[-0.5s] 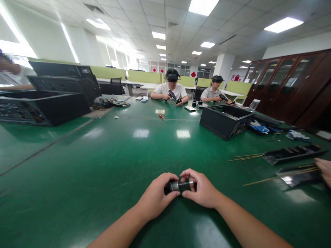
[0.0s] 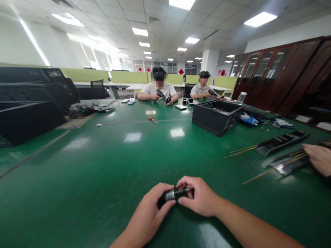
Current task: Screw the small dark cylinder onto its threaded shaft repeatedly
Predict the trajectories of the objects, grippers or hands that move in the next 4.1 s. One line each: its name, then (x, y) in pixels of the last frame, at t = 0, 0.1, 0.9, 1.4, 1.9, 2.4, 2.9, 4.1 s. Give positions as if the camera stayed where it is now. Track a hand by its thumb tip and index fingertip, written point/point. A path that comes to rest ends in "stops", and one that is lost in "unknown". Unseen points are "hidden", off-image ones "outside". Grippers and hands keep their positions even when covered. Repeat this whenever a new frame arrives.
metal cylinder rotor with shaft: (170, 196) (170, 195) (171, 195) (170, 194) (170, 195) (170, 194) (168, 192) (164, 189)
small dark coil spring: (180, 193) (180, 193) (182, 193) (182, 191) (182, 192) (183, 191) (184, 190) (187, 187)
left hand: (173, 201)/(176, 192) (174, 201)/(176, 193) (173, 200)/(176, 191) (173, 200)/(176, 191) (173, 200)/(176, 191) (173, 200)/(176, 191) (171, 197)/(173, 188) (167, 193)/(169, 183)
right hand: (180, 203)/(176, 191) (179, 203)/(177, 194) (179, 200)/(180, 196) (181, 200)/(180, 196) (181, 199)/(181, 196) (182, 198)/(181, 195) (180, 195)/(181, 195) (182, 192)/(182, 191)

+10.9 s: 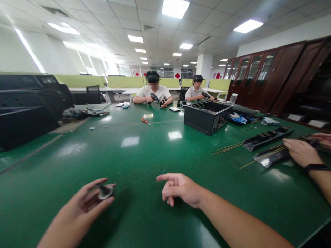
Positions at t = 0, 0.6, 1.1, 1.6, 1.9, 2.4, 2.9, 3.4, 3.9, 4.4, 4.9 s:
metal cylinder rotor with shaft: (105, 193) (151, 193) (155, 196) (155, 196) (155, 194) stops
small dark coil spring: hidden (160, 188) (165, 193) (165, 192) (166, 191) (166, 191) stops
left hand: (123, 192)/(117, 180) (156, 197)/(158, 186) (158, 202)/(160, 184) (158, 201)/(160, 185) (158, 200)/(160, 184) (159, 199)/(160, 185) stops
right hand: (163, 193)/(156, 180) (171, 200)/(159, 178) (169, 197)/(164, 188) (166, 199)/(162, 193) (166, 199)/(162, 194) (167, 197)/(163, 194) (167, 197)/(163, 194) (167, 197)/(163, 194) (167, 197)/(164, 194) stops

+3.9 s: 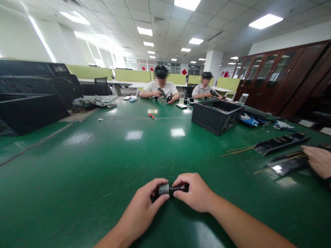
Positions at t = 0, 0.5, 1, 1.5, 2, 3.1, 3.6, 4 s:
metal cylinder rotor with shaft: (164, 189) (164, 189) (164, 189) (163, 188) (162, 187) (160, 185) (160, 185) (140, 173)
small dark coil spring: (176, 188) (176, 188) (177, 187) (178, 186) (180, 184) (185, 181) (193, 180) hidden
left hand: (167, 195)/(169, 184) (167, 194)/(169, 185) (167, 194)/(168, 184) (166, 193)/(168, 183) (164, 192)/(166, 182) (162, 190)/(163, 180) (162, 190)/(163, 177) (147, 176)/(145, 163)
right hand: (176, 195)/(172, 191) (177, 194)/(174, 191) (175, 193)/(175, 191) (177, 193)/(176, 190) (178, 190)/(176, 189) (182, 186)/(180, 185) (192, 186)/(193, 184) (202, 184)/(200, 180)

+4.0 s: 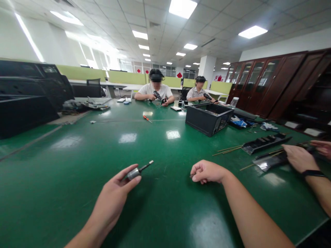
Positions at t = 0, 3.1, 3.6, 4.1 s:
right hand: (193, 182)/(192, 179) (169, 189)/(164, 187) (169, 193)/(164, 189) (171, 191)/(166, 178)

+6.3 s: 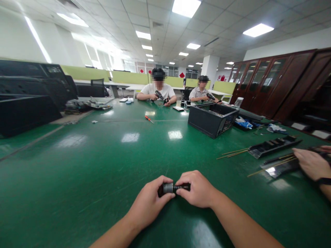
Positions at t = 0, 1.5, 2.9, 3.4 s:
metal cylinder rotor with shaft: (168, 188) (167, 187) (163, 183) (162, 181)
small dark coil spring: (179, 187) (182, 184) (185, 179) (186, 178)
left hand: (172, 195)/(174, 186) (171, 192)/(171, 183) (168, 186)/(166, 177) (168, 185)/(166, 177)
right hand: (177, 192)/(175, 191) (178, 189)/(176, 188) (180, 183)/(179, 182) (181, 182)/(179, 181)

